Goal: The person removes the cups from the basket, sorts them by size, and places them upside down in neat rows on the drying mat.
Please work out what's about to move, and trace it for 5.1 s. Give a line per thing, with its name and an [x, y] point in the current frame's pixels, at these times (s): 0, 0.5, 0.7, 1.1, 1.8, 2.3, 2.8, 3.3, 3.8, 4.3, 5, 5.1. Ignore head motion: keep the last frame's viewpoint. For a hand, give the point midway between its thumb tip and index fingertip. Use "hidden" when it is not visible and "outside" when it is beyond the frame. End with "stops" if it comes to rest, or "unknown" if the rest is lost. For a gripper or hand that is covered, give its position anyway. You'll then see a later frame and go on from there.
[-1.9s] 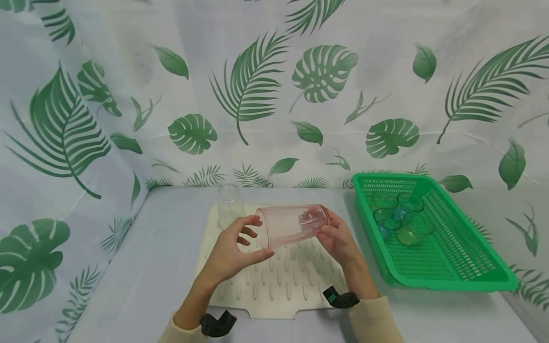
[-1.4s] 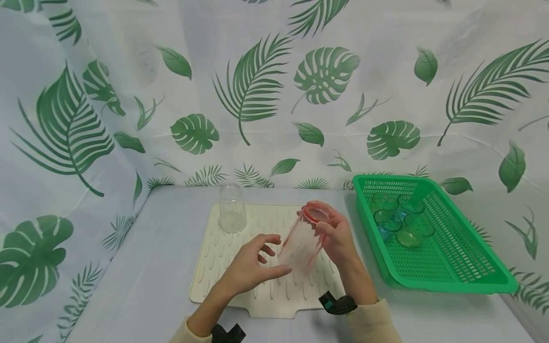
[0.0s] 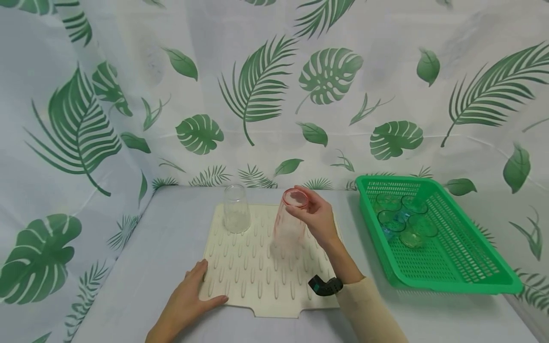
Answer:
tall pink translucent cup: [291, 223] [283, 213] [279, 208] [272, 207] [275, 209] stops
right hand: [301, 197] [292, 188] [288, 185] [281, 186] [284, 190] [283, 191] [285, 190] [286, 190] [289, 189] [298, 188] [328, 190] [335, 190]

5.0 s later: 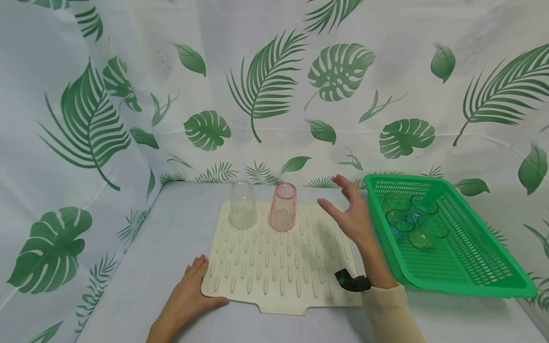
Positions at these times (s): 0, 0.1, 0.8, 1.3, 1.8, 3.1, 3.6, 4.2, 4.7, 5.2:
right hand: [336, 189] [343, 189] [384, 192] [406, 193] [421, 196] [412, 216] [412, 217] [408, 217] stops

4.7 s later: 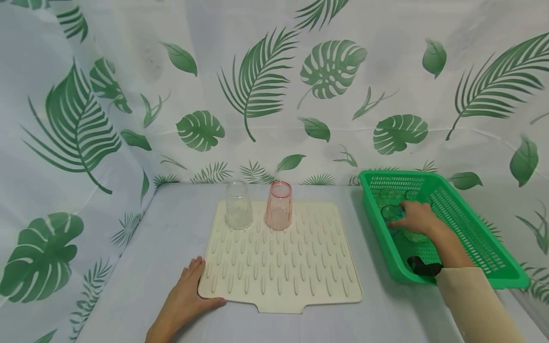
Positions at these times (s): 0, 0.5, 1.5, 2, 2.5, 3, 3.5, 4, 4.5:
short blue translucent cup: [392, 218] [392, 218] [400, 201] [387, 197] [356, 208] [339, 213] [331, 218] [321, 223] [309, 229]
right hand: [401, 214] [402, 215] [410, 194] [400, 189] [370, 198] [352, 205] [342, 211] [331, 216] [319, 223]

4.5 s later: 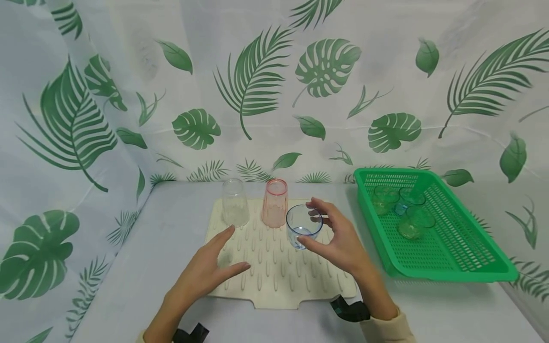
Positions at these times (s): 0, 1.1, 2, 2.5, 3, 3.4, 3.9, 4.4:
short blue translucent cup: [304, 226] [280, 244] [275, 249] [269, 246] [267, 241] [272, 237] [275, 238] [269, 235]
left hand: [251, 245] [284, 239] [283, 245] [277, 240] [273, 237] [270, 239] [274, 249] [261, 253]
right hand: [313, 219] [292, 236] [289, 245] [278, 251] [281, 250] [293, 239] [297, 229] [288, 224]

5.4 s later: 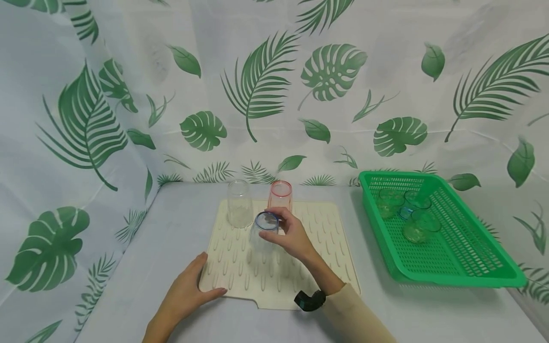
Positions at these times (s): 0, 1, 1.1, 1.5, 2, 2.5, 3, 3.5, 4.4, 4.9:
short blue translucent cup: [265, 232] [237, 234] stops
right hand: [273, 222] [244, 225] [244, 225] [244, 226] [244, 224] [250, 219] [260, 213] [280, 204] [347, 195] [394, 185]

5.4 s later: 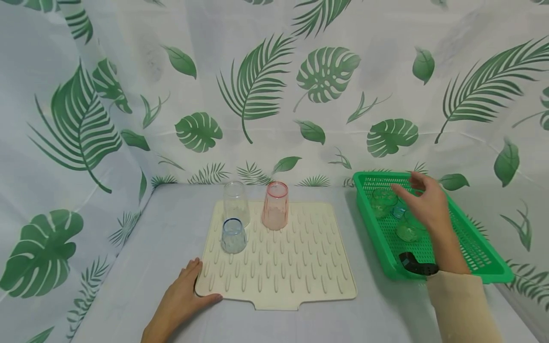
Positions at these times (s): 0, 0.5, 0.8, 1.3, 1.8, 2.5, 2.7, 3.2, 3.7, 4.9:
short yellow translucent cup: [411, 230] [411, 230] [411, 230] [411, 230] [411, 230] [410, 229] [411, 228] [417, 218] [416, 201] [353, 215]
right hand: [413, 179] [419, 193] [422, 200] [420, 208] [421, 220] [422, 222] [424, 221] [430, 207] [430, 188] [360, 209]

